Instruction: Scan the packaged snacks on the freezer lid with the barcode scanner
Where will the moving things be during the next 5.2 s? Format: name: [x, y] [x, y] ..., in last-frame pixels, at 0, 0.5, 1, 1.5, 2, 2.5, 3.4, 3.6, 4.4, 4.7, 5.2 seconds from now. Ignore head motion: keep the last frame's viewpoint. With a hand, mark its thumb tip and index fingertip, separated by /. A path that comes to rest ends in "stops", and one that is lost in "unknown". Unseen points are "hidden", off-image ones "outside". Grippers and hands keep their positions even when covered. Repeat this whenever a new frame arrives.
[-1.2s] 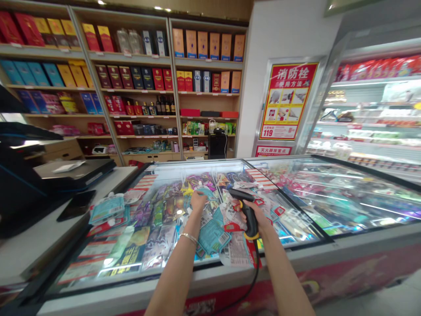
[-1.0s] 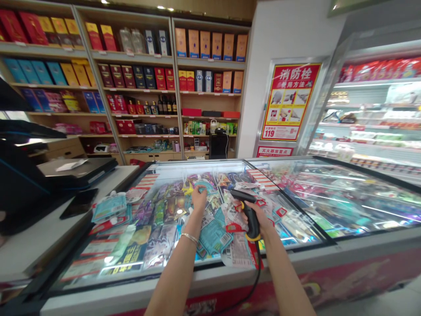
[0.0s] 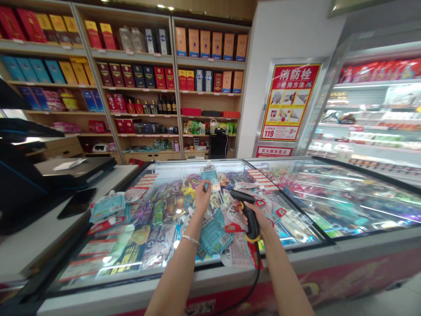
black and yellow barcode scanner: [250, 214] [247, 212] [179, 219] [158, 226] [160, 224] [226, 199] [242, 209] [241, 209] [230, 217] [230, 213] [175, 212]
teal spouted snack pouch: [210, 178] [198, 176] [108, 199] [110, 202] [110, 202] [110, 201] [110, 201] [110, 201] [110, 201] [110, 201] hidden
teal spouted snack pouch: [214, 233] [214, 233] [214, 233] [214, 233] [214, 233] [214, 233] [204, 222] [200, 216] [186, 192] [182, 189] [107, 189]
left hand: [209, 187]/[211, 185] [197, 182]/[199, 181] [101, 202]/[100, 196] [112, 206]/[112, 201] [110, 205]/[108, 202] [174, 185]/[174, 182] [199, 207]/[199, 202] unknown
right hand: [243, 202]/[240, 208] [241, 200]/[238, 205] [172, 208]/[169, 213] [154, 216]/[150, 219] [157, 212]/[151, 215] [224, 189]/[218, 192] [240, 198]/[234, 198] [238, 199]/[232, 199] [224, 207]/[221, 211] [224, 204]/[220, 208] [171, 201]/[163, 205]

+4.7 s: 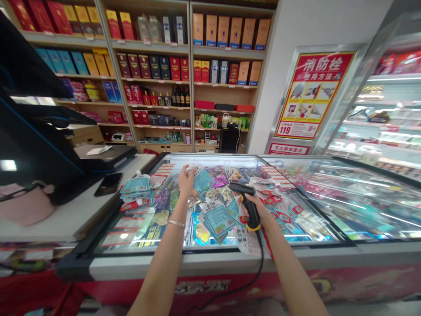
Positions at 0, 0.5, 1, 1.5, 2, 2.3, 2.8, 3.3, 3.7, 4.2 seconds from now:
black and yellow barcode scanner: [249, 205] [198, 200] [182, 212] [191, 202] [251, 204] [258, 208] [255, 213] [255, 213] [256, 214] [222, 204]
teal spouted snack pouch: [202, 180] [136, 175] [141, 188] [141, 186] [139, 188] [139, 188] [139, 188] [139, 188] [139, 188] hidden
teal spouted snack pouch: [219, 219] [219, 219] [219, 219] [219, 219] [219, 219] [219, 220] [217, 187] [215, 186] [215, 186] [159, 179]
left hand: [194, 169]/[191, 167] [121, 169]/[111, 167] [135, 185]/[133, 183] [141, 182]/[137, 177] [210, 206]/[202, 208] [214, 209]/[207, 205] [210, 176]/[206, 174] [207, 174]/[203, 173] [207, 175]/[202, 174] [149, 171]/[142, 172]
right hand: [244, 196]/[238, 200] [194, 189]/[186, 193] [179, 199]/[171, 207] [191, 189]/[182, 194] [249, 193]/[241, 195] [255, 198]/[247, 203] [251, 200]/[247, 208] [250, 201]/[244, 205] [251, 201]/[245, 208] [219, 194]/[212, 196]

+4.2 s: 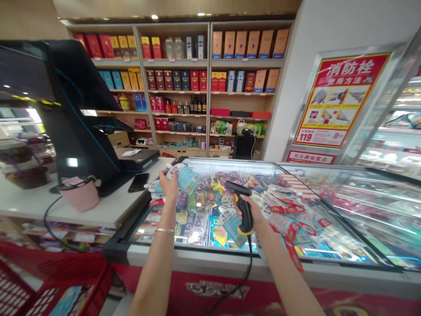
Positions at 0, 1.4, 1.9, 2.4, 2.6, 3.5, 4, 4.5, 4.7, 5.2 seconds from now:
black and yellow barcode scanner: [243, 206] [209, 209] [266, 196] [274, 208] [275, 208] [271, 212] [267, 208] [220, 200] [210, 210] [211, 210]
teal spouted snack pouch: [185, 178] [166, 186] [166, 187] [166, 187] [166, 187] [166, 187] [166, 187] hidden hidden hidden
teal spouted snack pouch: [235, 228] [235, 228] [235, 228] [240, 203] [242, 192] [246, 192] [238, 185] [167, 173] [165, 182] [165, 182]
left hand: [176, 171]/[169, 171] [160, 186]/[157, 181] [215, 200]/[215, 194] unknown
right hand: [240, 196]/[232, 198] [207, 197]/[201, 202] [260, 186]/[257, 186] [273, 198]/[270, 199] [273, 199]/[269, 199] [267, 202]/[265, 205] [262, 198]/[259, 202] [217, 191]/[214, 193] [208, 199]/[204, 202] [207, 201]/[204, 204]

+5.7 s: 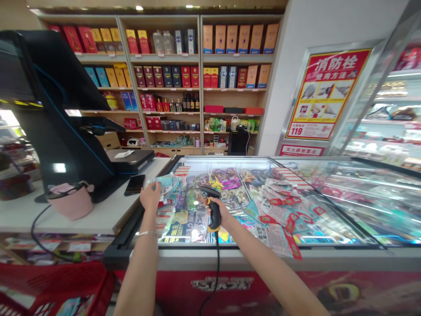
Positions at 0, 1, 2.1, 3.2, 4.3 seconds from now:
black and yellow barcode scanner: [213, 207] [303, 209] [280, 211] [282, 202] [208, 212]
white and red snack pouch: hidden [274, 215] [235, 185] [221, 181] [158, 224]
left hand: [157, 183]/[156, 183] [270, 207]/[261, 201] [226, 172]/[223, 173] [209, 168]/[206, 170] [143, 198]/[145, 204]
right hand: [211, 198]/[208, 200] [302, 199]/[296, 200] [272, 204]/[271, 206] [274, 195]/[270, 198] [204, 201]/[202, 207]

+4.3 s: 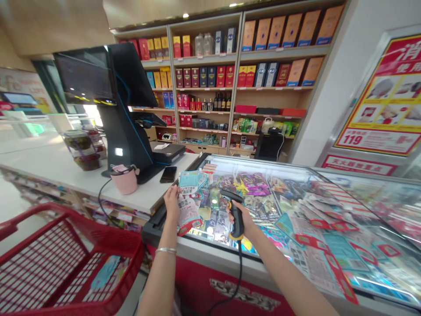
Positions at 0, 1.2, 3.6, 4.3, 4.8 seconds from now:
black and yellow barcode scanner: [236, 213] [375, 231] [286, 211] [245, 215] [249, 214]
white and red snack pouch: [188, 213] [197, 216] [197, 216] hidden hidden
white and red snack pouch: hidden [306, 229] hidden [198, 209] [200, 209]
left hand: [176, 186]/[178, 193] [287, 199]/[283, 202] unknown
right hand: [232, 201]/[229, 207] [375, 218]/[366, 220] [286, 201]/[277, 200] [242, 204]/[238, 206] [247, 204]/[243, 205]

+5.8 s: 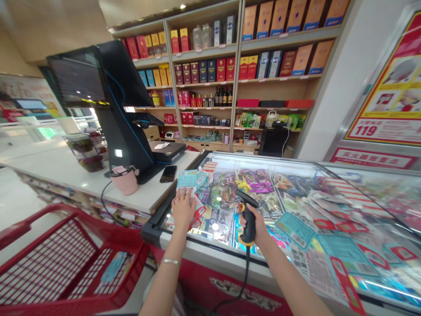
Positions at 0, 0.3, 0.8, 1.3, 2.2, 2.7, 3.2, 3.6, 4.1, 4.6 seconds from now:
black and yellow barcode scanner: [248, 216] [249, 215] [252, 213] [250, 213] [372, 259] [362, 263] [358, 266] [358, 265] [367, 251] [264, 215]
teal spouted snack pouch: [295, 229] [295, 229] [295, 229] [295, 229] [300, 230] [286, 201] [286, 195] [287, 195] [263, 180] [192, 177]
left hand: [192, 199]/[191, 189] [192, 200]/[191, 189] [192, 200]/[190, 190] [191, 200]/[190, 190] [298, 231]/[285, 212] [281, 192]/[278, 198] [278, 189]/[278, 190] [277, 189]/[278, 190] [255, 173]/[255, 174] [185, 173]/[187, 176]
right hand: [245, 205]/[241, 207] [247, 205]/[242, 206] [251, 203]/[245, 204] [248, 203]/[243, 204] [370, 245]/[354, 240] [354, 247]/[342, 244] [349, 246]/[338, 247] [350, 246]/[337, 247] [362, 234]/[346, 231] [264, 203]/[256, 204]

